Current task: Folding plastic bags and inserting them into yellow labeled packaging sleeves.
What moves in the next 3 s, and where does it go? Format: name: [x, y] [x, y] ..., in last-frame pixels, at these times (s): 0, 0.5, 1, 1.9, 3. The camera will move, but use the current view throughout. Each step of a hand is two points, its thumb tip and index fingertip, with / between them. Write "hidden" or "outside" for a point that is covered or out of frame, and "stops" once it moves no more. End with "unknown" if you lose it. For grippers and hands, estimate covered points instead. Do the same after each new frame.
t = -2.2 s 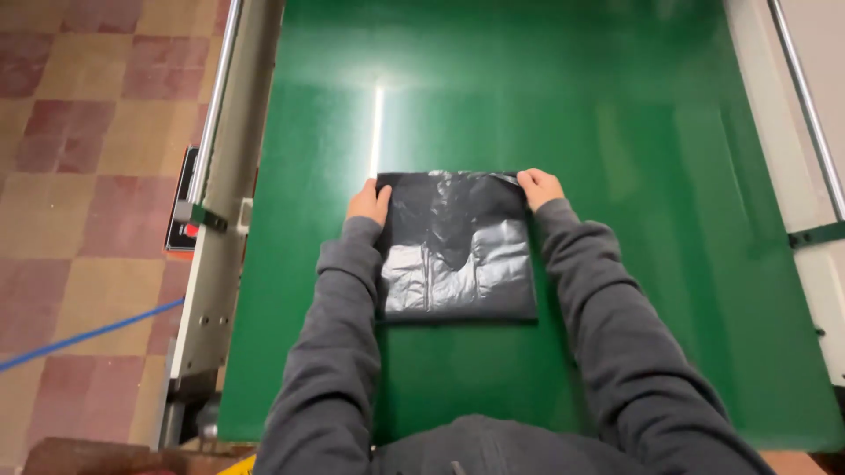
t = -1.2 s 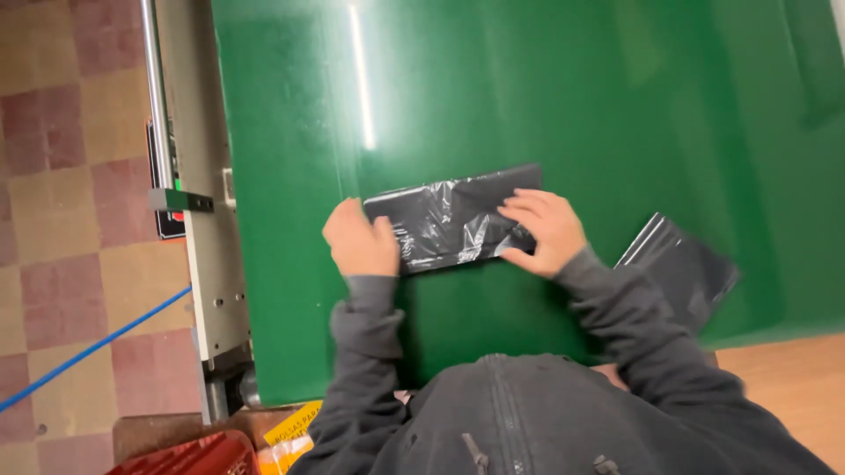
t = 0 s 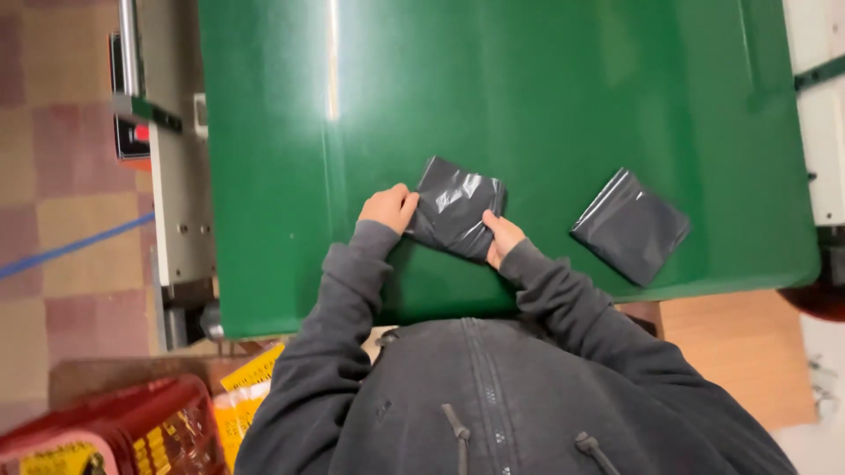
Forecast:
black plastic bag: [456, 208] [467, 256] [440, 223] [493, 268] [436, 311]
yellow labeled packaging sleeve: hidden hidden [252, 422] [393, 225] [396, 232]
left hand: [419, 197]/[403, 207] [436, 246]/[434, 243] [288, 420]/[277, 424] [421, 252]/[417, 252] [430, 268]/[427, 263]
right hand: [486, 211]/[479, 214] [489, 226]/[468, 197] [441, 207]/[440, 195] [513, 255]/[518, 257] [438, 279]/[446, 273]

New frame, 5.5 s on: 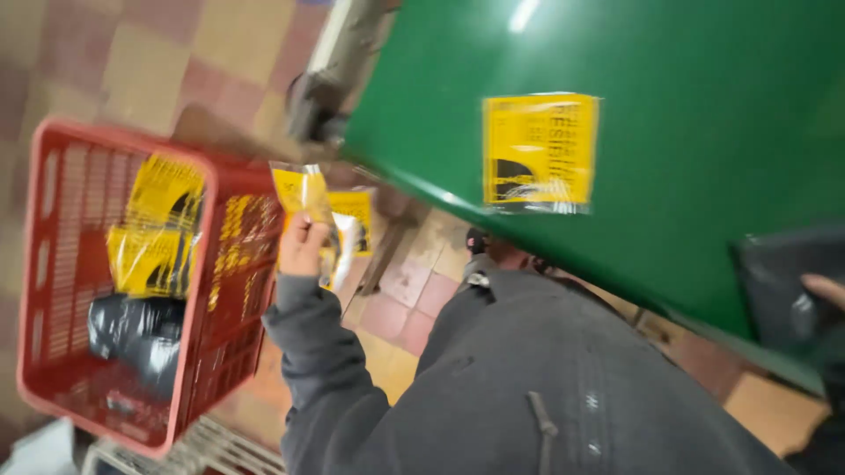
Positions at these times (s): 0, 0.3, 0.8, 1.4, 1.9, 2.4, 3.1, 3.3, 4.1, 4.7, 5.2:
black plastic bag: [795, 293] [692, 230] [631, 257] [634, 241] [579, 228] [573, 243] [590, 231] [594, 233] [621, 212] [602, 210] [523, 168]
yellow labeled packaging sleeve: [304, 201] [609, 122] [621, 131] [657, 133] [636, 123] [628, 132] [659, 148] [660, 154] [700, 189] [645, 219] [559, 152]
left hand: [324, 226]/[323, 224] [608, 174]/[605, 166] [619, 176]/[617, 170] [636, 202]/[652, 154] [622, 188]/[641, 166] [671, 179]/[667, 175] [575, 186]/[563, 192] [576, 193]/[567, 194] [611, 256]/[614, 186] [586, 214]/[608, 181] [534, 141]/[522, 127]
right hand: [809, 323]/[801, 283] [716, 235]/[746, 239] [674, 265]/[680, 248] [677, 255]/[689, 239] [614, 219]/[633, 195] [606, 219]/[610, 204] [658, 223]/[664, 211] [668, 225]/[676, 217] [686, 218]/[712, 200] [691, 238]/[716, 176] [623, 124]/[631, 77]

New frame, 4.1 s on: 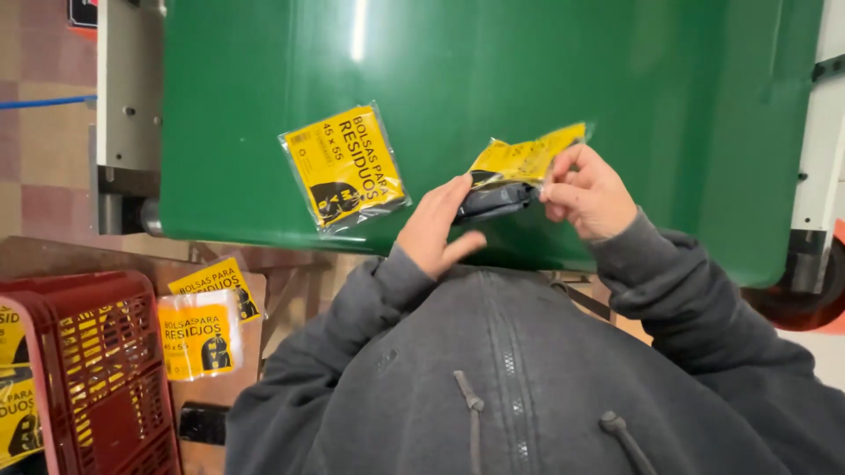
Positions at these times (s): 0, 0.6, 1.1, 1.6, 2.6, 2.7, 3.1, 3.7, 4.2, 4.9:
black plastic bag: [499, 199] [457, 211] [360, 190] hidden hidden hidden hidden hidden hidden hidden
yellow labeled packaging sleeve: [345, 166] [345, 166] [345, 166] [345, 166] [370, 183] [343, 223] [138, 428] [57, 410] hidden hidden
yellow labeled packaging sleeve: [524, 161] [450, 193] [349, 159] [373, 165] [394, 183] [371, 210] [162, 400] [30, 435] hidden hidden
left hand: [486, 243]/[467, 179] [430, 211]/[427, 176] [317, 159]/[304, 150] [376, 218]/[379, 213] [347, 242]/[319, 198] [332, 252]/[295, 198] [219, 404]/[199, 364] [52, 461]/outside [245, 278]/[250, 292] [483, 283]/[494, 255]
right hand: [544, 189]/[559, 168] [514, 206]/[513, 147] [428, 123]/[417, 81] [436, 191]/[453, 180] [409, 150]/[415, 152] [385, 174]/[391, 177] [123, 418]/[125, 422] [184, 334]/[194, 338] [438, 263]/[468, 264] [516, 267]/[539, 243]

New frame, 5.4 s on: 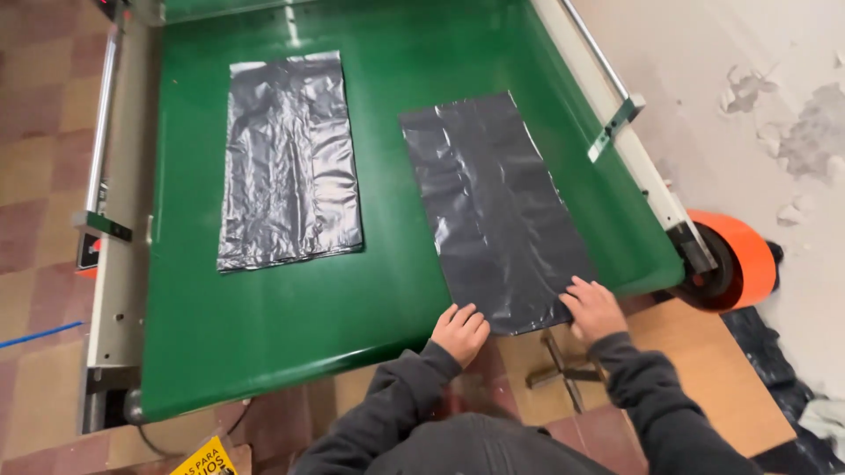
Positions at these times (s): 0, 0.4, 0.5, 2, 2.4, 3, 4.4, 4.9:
black plastic bag: [495, 214] [471, 235] [473, 235] [482, 205] [475, 219] [507, 252] [510, 265] [510, 265]
black plastic bag: [291, 161] [291, 161] [291, 161] [291, 161] [291, 161] [291, 161] [329, 236] [364, 229]
left hand: [485, 326]/[486, 319] [424, 233]/[423, 230] [402, 206]/[403, 209] [498, 246]/[492, 215] [458, 277]/[452, 276] [480, 254]/[465, 260] [297, 346]/[296, 334] [285, 196]/[280, 197]
right hand: [572, 321]/[562, 291] [541, 215]/[540, 210] [507, 180]/[508, 173] [473, 209]/[462, 189] [499, 264]/[495, 220] [532, 273]/[533, 268] [429, 302]/[418, 295] [386, 169]/[391, 160]

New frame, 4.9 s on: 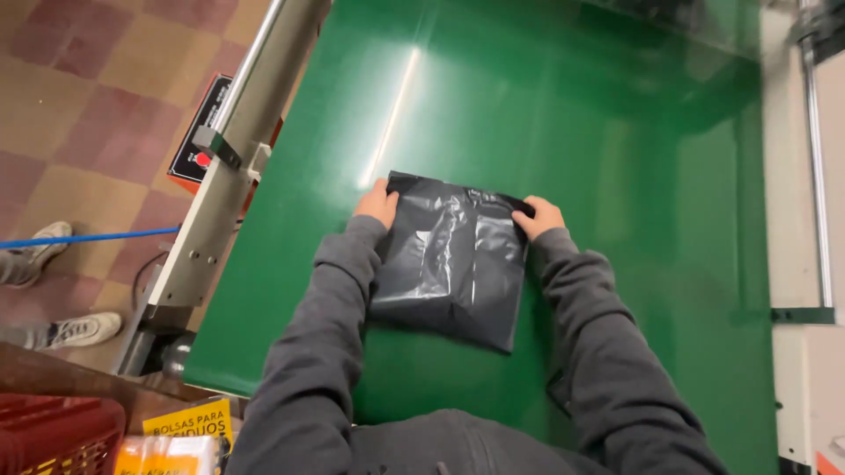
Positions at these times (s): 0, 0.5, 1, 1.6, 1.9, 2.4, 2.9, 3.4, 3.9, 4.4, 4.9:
black plastic bag: [452, 260] [462, 278] [459, 304] [454, 339] [448, 334] [464, 335] [465, 338] [454, 381] [459, 349] [469, 360] [440, 399]
yellow labeled packaging sleeve: [165, 458] [165, 458] [165, 458] [165, 458] [165, 458] [165, 458] [165, 458] [165, 458] outside [181, 468] [371, 315]
left hand: [399, 194]/[390, 188] [459, 340]/[454, 288] [421, 256]/[451, 269] [428, 325]/[419, 284] [417, 356]/[410, 302] [432, 388]/[427, 385] [438, 309]/[423, 312] [433, 374]/[427, 364] outside outside [387, 361]/[387, 360]
right hand: [513, 218]/[521, 210] [455, 321]/[471, 280] [505, 274]/[516, 260] [466, 369]/[479, 335] [476, 337]/[504, 299] [423, 403]/[426, 370] [501, 352]/[497, 351] [463, 358]/[465, 335] [466, 342]/[464, 330] [484, 347]/[480, 335] [467, 384]/[467, 382]

